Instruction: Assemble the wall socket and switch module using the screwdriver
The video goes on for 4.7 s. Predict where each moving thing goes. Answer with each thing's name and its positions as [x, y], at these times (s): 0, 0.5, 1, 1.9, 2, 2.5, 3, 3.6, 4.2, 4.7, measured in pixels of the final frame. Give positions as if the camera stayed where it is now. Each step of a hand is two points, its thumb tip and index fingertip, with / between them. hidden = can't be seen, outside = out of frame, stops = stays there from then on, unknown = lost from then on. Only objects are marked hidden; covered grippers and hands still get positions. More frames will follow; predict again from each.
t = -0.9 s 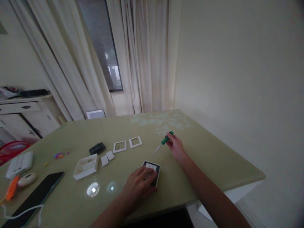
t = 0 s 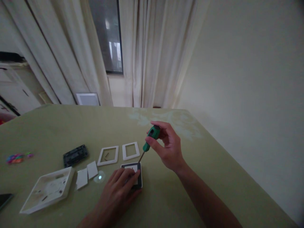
green-handled screwdriver: [148, 145] [142, 148] [142, 150] [136, 158] [136, 158] [139, 157] stops
left hand: [137, 185]/[140, 171] [130, 191]/[131, 165] stops
right hand: [146, 139]/[151, 124] [140, 148]/[141, 132] [137, 154]/[136, 140] [135, 164]/[128, 148] [134, 166]/[129, 148] [135, 163]/[132, 145] [137, 159]/[135, 143] [137, 160]/[134, 144] [136, 160]/[129, 144] [134, 163]/[130, 142]

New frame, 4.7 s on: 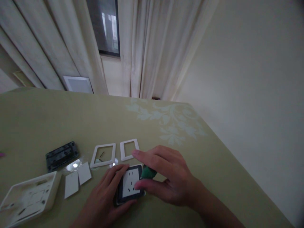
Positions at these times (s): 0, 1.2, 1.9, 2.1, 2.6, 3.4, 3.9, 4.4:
green-handled screwdriver: [148, 173] [149, 169] [149, 172] [145, 170] [153, 169] [150, 175] [166, 164] [173, 152]
wall socket in its box: [130, 183] [131, 183] [131, 182] [131, 182] [131, 183] [130, 183] [132, 183] [142, 195]
left hand: [129, 194]/[129, 168] [129, 193]/[129, 167] [128, 193]/[129, 168] [128, 194]/[129, 168] [129, 193]/[129, 167] [128, 192]/[128, 167] [129, 195]/[131, 168] [126, 160]/[130, 149]
right hand: [140, 184]/[134, 153] [142, 177]/[139, 160] [144, 183]/[140, 171] [146, 180]/[132, 158] [147, 180]/[142, 163] [148, 189]/[140, 166] [169, 157]/[171, 145] [176, 152]/[173, 145]

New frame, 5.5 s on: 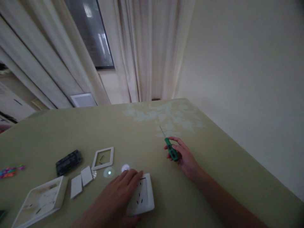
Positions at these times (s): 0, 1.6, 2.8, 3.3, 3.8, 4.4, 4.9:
green-handled screwdriver: [169, 146] [164, 156] [148, 178] [155, 156] [131, 161] [142, 157] [143, 159]
wall socket in its box: [141, 193] [188, 146] stops
white socket cover frame: [143, 193] [190, 146] stops
white switch back box: [41, 201] [111, 191] [139, 193] [136, 183] [141, 188] [139, 187] [139, 186]
black switch module: [69, 162] [69, 162] hidden [119, 190] [119, 194] [137, 184] [137, 183]
left hand: [132, 211]/[147, 174] [113, 187]/[112, 167] unknown
right hand: [171, 144]/[168, 139] [167, 156]/[164, 151] [147, 216]/[140, 183] [152, 174]/[142, 165] [130, 214]/[115, 170] [145, 203]/[134, 169] [139, 205]/[136, 169]

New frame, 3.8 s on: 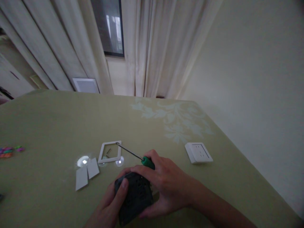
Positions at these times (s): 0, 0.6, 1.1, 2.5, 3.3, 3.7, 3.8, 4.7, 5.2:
green-handled screwdriver: [144, 160] [151, 156] [151, 159] [164, 151] [160, 154] [160, 154] [160, 154] [153, 159] [152, 158]
white switch back box: [154, 190] [146, 187] stops
black switch module: [134, 195] [146, 184] stops
small metal screw: [108, 151] [108, 151] [108, 151] [135, 174] hidden hidden hidden hidden hidden
right hand: [142, 217]/[129, 169] [154, 205]/[142, 168] [147, 206]/[143, 168] [168, 165]/[154, 161] [164, 168]/[150, 165] [162, 168]/[149, 165] [162, 168]/[149, 165] [152, 207]/[144, 165] [150, 204]/[145, 168]

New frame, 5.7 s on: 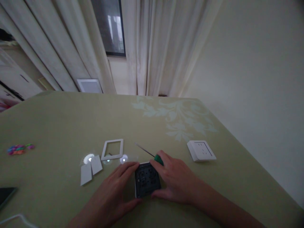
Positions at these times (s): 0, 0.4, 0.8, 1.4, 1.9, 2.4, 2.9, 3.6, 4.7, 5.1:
green-handled screwdriver: [155, 158] [156, 158] [156, 157] [156, 157] [151, 150] [159, 139] [153, 150] [149, 154] [140, 163] [147, 167]
white switch back box: [148, 181] [148, 182] [148, 181] [148, 180] [149, 180] [149, 177] [150, 178] [150, 180] [145, 182] [141, 178]
black switch module: [148, 179] [148, 180] [148, 179] [148, 178] [149, 178] [148, 175] [149, 177] [149, 179] [145, 180] [143, 172]
left hand: [133, 194]/[140, 166] [135, 198]/[139, 166] [134, 197]/[138, 165] [131, 194]/[138, 164] [135, 193]/[139, 162] [136, 191]/[142, 160] [137, 190]/[142, 161] [139, 192]/[142, 162] stops
right hand: [153, 199]/[151, 166] [152, 200]/[152, 168] [152, 200]/[153, 168] [153, 200]/[152, 167] [158, 165]/[144, 150] [155, 142]/[163, 124] [143, 152]/[144, 141] [139, 159]/[138, 148] [141, 172]/[126, 151] [138, 172]/[132, 151]

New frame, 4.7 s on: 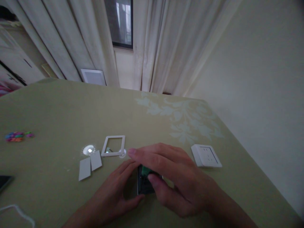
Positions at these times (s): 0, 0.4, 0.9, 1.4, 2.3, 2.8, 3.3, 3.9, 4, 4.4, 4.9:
green-handled screwdriver: [147, 171] [153, 176] [150, 168] [157, 169] [153, 167] [153, 169] [154, 172] [152, 176] [151, 175] [153, 173] [144, 172]
white switch back box: [145, 184] [141, 179] [146, 182] [148, 181] [149, 179] [148, 179] stops
black switch module: [145, 181] [144, 173] [146, 180] [147, 179] [149, 177] [148, 177] [148, 177] [146, 178] stops
left hand: [139, 193]/[146, 163] [138, 194]/[145, 162] [140, 195]/[144, 164] [145, 193]/[143, 163] [142, 194]/[143, 162] [142, 194]/[142, 159] [141, 194]/[142, 160] [145, 196]/[144, 162] [144, 195]/[144, 162] [142, 193]/[143, 162] [142, 193]/[145, 162]
right hand: [147, 181]/[131, 155] [144, 180]/[138, 155] [146, 173]/[137, 153] [147, 174]/[145, 154] [151, 166]/[145, 152] [151, 169]/[144, 154] [154, 172]/[144, 159] [153, 174]/[142, 164] [152, 175]/[141, 164] [147, 178]/[143, 165] [147, 180]/[135, 159]

